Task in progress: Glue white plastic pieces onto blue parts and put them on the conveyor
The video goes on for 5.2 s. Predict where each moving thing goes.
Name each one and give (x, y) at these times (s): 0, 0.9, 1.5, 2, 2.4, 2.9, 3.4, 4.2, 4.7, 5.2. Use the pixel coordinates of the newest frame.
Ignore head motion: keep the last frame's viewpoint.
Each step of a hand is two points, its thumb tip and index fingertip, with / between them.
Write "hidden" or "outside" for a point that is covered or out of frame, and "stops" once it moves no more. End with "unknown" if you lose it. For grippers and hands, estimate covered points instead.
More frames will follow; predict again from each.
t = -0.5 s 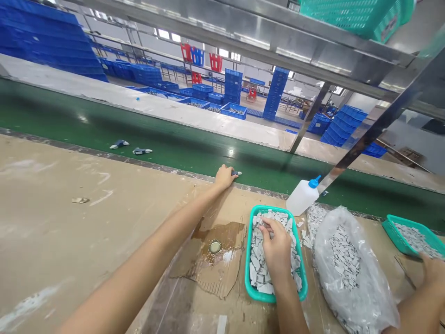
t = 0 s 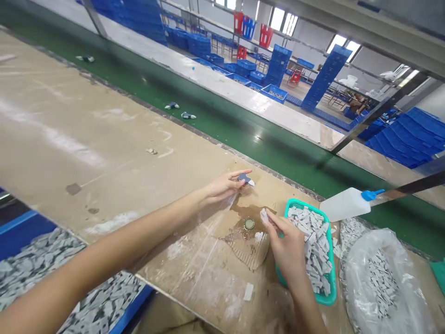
blue plastic part: (244, 178) (228, 179) (226, 185) (223, 193) (229, 205) (225, 205) (229, 204) (242, 203) (238, 166) (262, 146)
small white plastic piece: (264, 215) (224, 216) (225, 215) (230, 207) (229, 203) (229, 205) (237, 206) (246, 193) (238, 160) (221, 142)
left hand: (249, 184)/(252, 172) (233, 180)/(237, 180) (239, 188)/(241, 185) (243, 204)/(243, 197) (245, 221)/(249, 215) (246, 223)/(250, 218) (249, 223)/(253, 215) (239, 204)/(245, 193) (240, 169)/(239, 162) (262, 146)/(257, 136)
right hand: (269, 220)/(266, 210) (254, 227)/(248, 221) (252, 227)/(246, 222) (258, 221)/(251, 212) (263, 223)/(252, 211) (263, 225)/(248, 212) (260, 225)/(247, 211) (311, 221)/(307, 210) (295, 245)/(297, 238) (304, 224)/(300, 222)

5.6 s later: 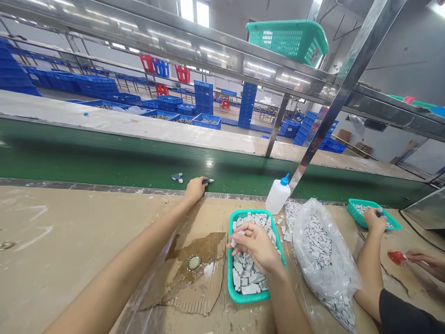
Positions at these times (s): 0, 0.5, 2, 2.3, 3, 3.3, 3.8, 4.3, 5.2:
blue plastic part: (207, 181) (158, 219) (44, 266) (61, 262) (146, 254) (144, 254) (142, 252) (129, 246) (158, 195)
small white plastic piece: (233, 243) (195, 257) (151, 277) (146, 271) (145, 250) (145, 250) (154, 248) (166, 240) (166, 190)
left hand: (211, 185)/(211, 181) (181, 216)/(183, 203) (145, 217)/(153, 207) (158, 223)/(163, 216) (187, 264)/(190, 251) (187, 263)/(192, 249) (183, 264)/(192, 249) (178, 251)/(187, 240) (166, 198)/(165, 190)
right hand: (233, 234)/(235, 233) (206, 258)/(199, 252) (192, 270)/(188, 264) (191, 264)/(185, 259) (202, 254)/(178, 247) (202, 255)/(178, 248) (201, 256)/(174, 250) (201, 247)/(197, 231) (243, 241)/(235, 237)

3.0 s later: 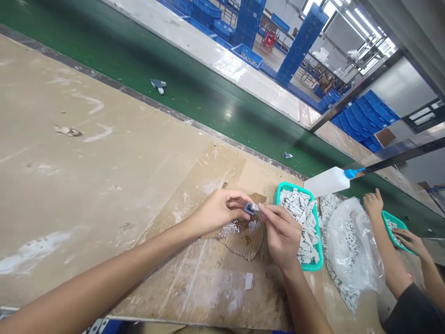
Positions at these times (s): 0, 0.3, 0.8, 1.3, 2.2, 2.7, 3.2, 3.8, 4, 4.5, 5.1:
blue plastic part: (250, 209) (249, 208) (254, 209) (270, 211) (239, 140) (158, 118) stops
blue plastic part: (287, 155) (287, 155) (287, 155) (287, 155) (287, 155) (287, 155) (276, 151) (262, 146) (258, 143) (260, 161) (239, 182)
small white plastic piece: (256, 207) (253, 206) (254, 205) (262, 200) (231, 133) (224, 121) (216, 105) stops
small white plastic piece: hidden hidden hidden hidden hidden (297, 201) (302, 205) (273, 201) (272, 201) (269, 205) (243, 213)
left hand: (251, 219)/(254, 208) (251, 218)/(256, 207) (247, 217)/(254, 206) (249, 206)/(249, 195) (224, 141)/(224, 132) (245, 129)/(242, 120) unknown
right hand: (267, 216)/(258, 206) (266, 216)/(256, 206) (265, 217)/(252, 206) (269, 210)/(264, 192) (289, 213)/(281, 207) (302, 206)/(298, 203) (308, 214)/(296, 202) (273, 207)/(269, 199) (273, 208)/(268, 200) (272, 210)/(265, 204) (249, 220)/(242, 218)

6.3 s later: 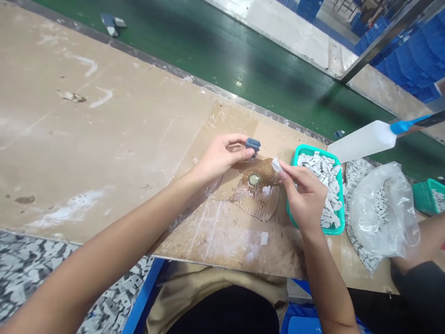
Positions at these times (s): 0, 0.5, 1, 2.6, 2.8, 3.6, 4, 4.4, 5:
blue plastic part: (253, 146) (265, 172) (265, 174) hidden (223, 81) (203, 65) stops
blue plastic part: (339, 135) (339, 135) (339, 135) (339, 135) (339, 135) (352, 107) (306, 140) (240, 120) (188, 128)
small white plastic piece: (276, 165) (274, 171) (266, 171) hidden (225, 76) (197, 60) stops
small white plastic piece: hidden hidden hidden hidden hidden hidden (309, 161) (266, 172) (252, 176)
left hand: (260, 154)/(257, 149) (268, 181)/(272, 173) (275, 183)/(276, 174) unknown
right hand: (283, 174)/(276, 163) (287, 176)/(279, 168) (287, 179)/(275, 170) (311, 164)/(304, 153) (305, 161)/(296, 158) (307, 168)/(301, 168) (315, 169)/(304, 161) (268, 177)/(262, 171) (260, 184)/(252, 178)

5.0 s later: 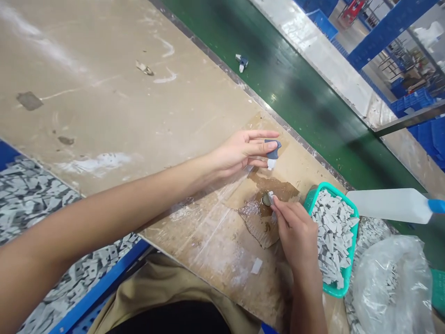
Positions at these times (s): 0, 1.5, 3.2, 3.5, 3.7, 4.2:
blue plastic part: (272, 150) (288, 198) (279, 162) (290, 126) (296, 109) (295, 89)
small white plastic piece: (271, 197) (297, 198) (284, 153) (295, 122) (300, 106) (291, 85)
left hand: (275, 146)/(280, 137) (280, 200)/(295, 189) (270, 168)/(279, 153) unknown
right hand: (276, 208)/(269, 199) (306, 209)/(304, 199) (347, 223)/(337, 204) (329, 222)/(321, 205) (330, 217)/(327, 201) (328, 209)/(325, 195)

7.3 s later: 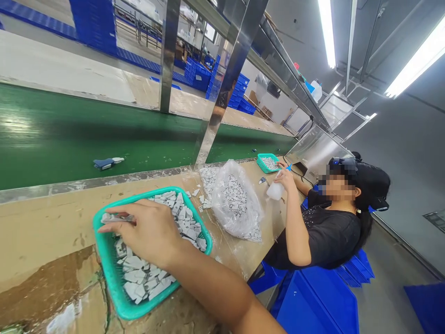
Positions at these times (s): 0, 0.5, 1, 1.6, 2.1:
blue plastic part: (106, 163) (106, 163) outside hidden hidden
small white plastic piece: (109, 218) (115, 216) (100, 225) outside outside
right hand: (91, 227)/(98, 215) (122, 222)/(104, 217) (118, 225)/(98, 226) (9, 314)/outside outside

